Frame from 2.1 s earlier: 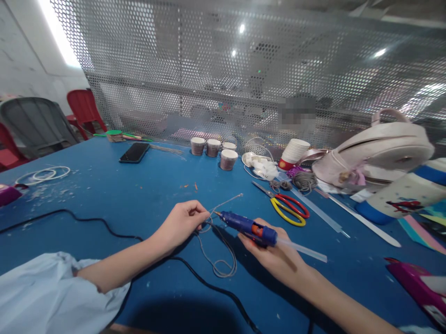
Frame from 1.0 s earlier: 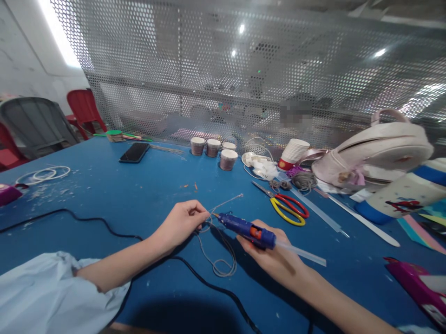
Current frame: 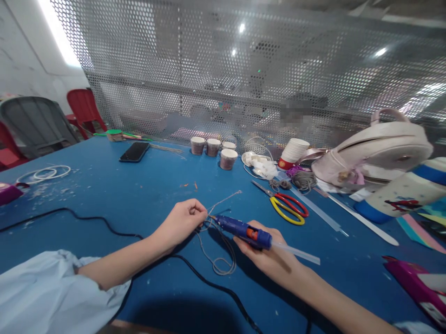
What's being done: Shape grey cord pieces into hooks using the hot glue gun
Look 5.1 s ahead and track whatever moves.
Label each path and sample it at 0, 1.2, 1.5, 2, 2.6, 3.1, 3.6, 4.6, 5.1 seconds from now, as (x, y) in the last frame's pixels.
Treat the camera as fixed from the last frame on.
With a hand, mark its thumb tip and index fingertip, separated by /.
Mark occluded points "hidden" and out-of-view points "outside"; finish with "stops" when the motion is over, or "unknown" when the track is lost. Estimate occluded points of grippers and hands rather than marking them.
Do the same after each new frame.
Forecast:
blue hot glue gun: (245, 232) (263, 206) (259, 204) stops
grey cord with wire: (216, 235) (210, 231) (212, 235) (219, 241) stops
left hand: (209, 213)/(207, 217) (207, 206)/(204, 207) (209, 214)/(208, 214) (212, 228)/(211, 228) (216, 235)/(212, 237) (216, 233)/(212, 230) (217, 238)/(213, 230) (219, 236)/(212, 229) (217, 234)/(208, 236)
right hand: (238, 235)/(244, 242) (279, 216)/(279, 208) (284, 219)/(277, 205) (249, 217)/(247, 226) (248, 223)/(246, 227) (248, 219)/(250, 230) (245, 221)/(251, 238) (248, 227)/(245, 230) (247, 229)/(242, 228)

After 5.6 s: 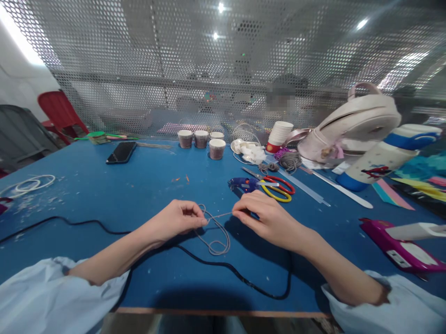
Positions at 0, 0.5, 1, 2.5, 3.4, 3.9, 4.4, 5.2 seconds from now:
grey cord with wire: (213, 227) (213, 227) (213, 227) (203, 209) (199, 202) (201, 199) (203, 201) (202, 207)
left hand: (211, 220)/(202, 224) (209, 220)/(203, 224) (209, 223)/(205, 224) (207, 192)/(201, 193) (191, 180)/(184, 182) (191, 185)/(187, 186) (193, 186)/(190, 189) (188, 182)/(185, 184)
right hand: (236, 212)/(234, 218) (237, 212)/(234, 217) (237, 210)/(235, 215) (201, 216)/(201, 200) (206, 206)/(209, 213) (211, 206)/(212, 212) (212, 210)/(212, 219) (251, 208)/(260, 222)

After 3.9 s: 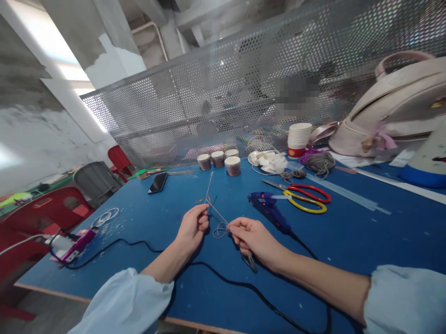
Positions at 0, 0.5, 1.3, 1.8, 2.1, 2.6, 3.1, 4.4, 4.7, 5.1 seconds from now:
blue hot glue gun: (269, 208) (269, 208) (269, 208) (266, 201) (263, 201) (248, 221) (248, 218) (247, 222) (248, 219) (249, 218)
grey cord with wire: (220, 219) (222, 221) (221, 226) (223, 224) (223, 226) (224, 228) (226, 229) stops
left hand: (210, 206)/(207, 208) (211, 207)/(209, 210) (205, 204)/(204, 206) (210, 207)/(211, 212) (211, 207)/(212, 212) (216, 210)/(216, 215) (217, 214)/(219, 217) stops
right hand: (227, 225)/(231, 231) (230, 229)/(232, 238) (265, 225)/(280, 239) (264, 210)/(263, 210) (262, 212)/(261, 213) (247, 228)/(251, 233) (244, 224)/(248, 230) (244, 227)/(252, 236) stops

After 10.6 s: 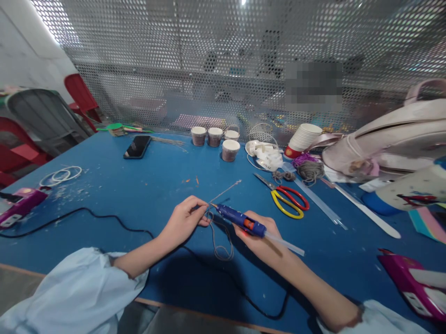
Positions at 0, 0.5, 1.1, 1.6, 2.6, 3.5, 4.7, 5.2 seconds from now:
blue hot glue gun: (242, 221) (239, 222) (239, 224) (239, 224) (237, 225) (248, 203) (236, 202) (236, 202)
left hand: (210, 206)/(210, 210) (210, 206)/(209, 209) (210, 205)/(209, 209) (209, 205)/(209, 209) (209, 205)/(208, 208) (205, 201)/(204, 203) (204, 215)/(208, 206) (197, 208)/(201, 202)
right hand: (237, 223)/(240, 231) (236, 224)/(241, 232) (235, 226)/(240, 234) (235, 227)/(239, 234) (235, 229)/(241, 236) (244, 207)/(243, 203) (239, 205)/(236, 208) (243, 204)/(236, 204)

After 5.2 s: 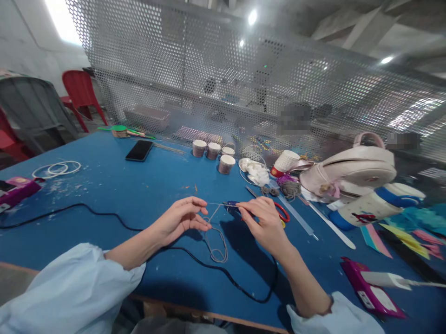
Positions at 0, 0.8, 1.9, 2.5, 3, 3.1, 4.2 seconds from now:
left hand: (202, 209)/(205, 205) (205, 206)/(202, 211) (205, 207)/(201, 211) (204, 206)/(200, 211) (206, 210)/(201, 212) (206, 210)/(201, 212) (208, 217)/(205, 221)

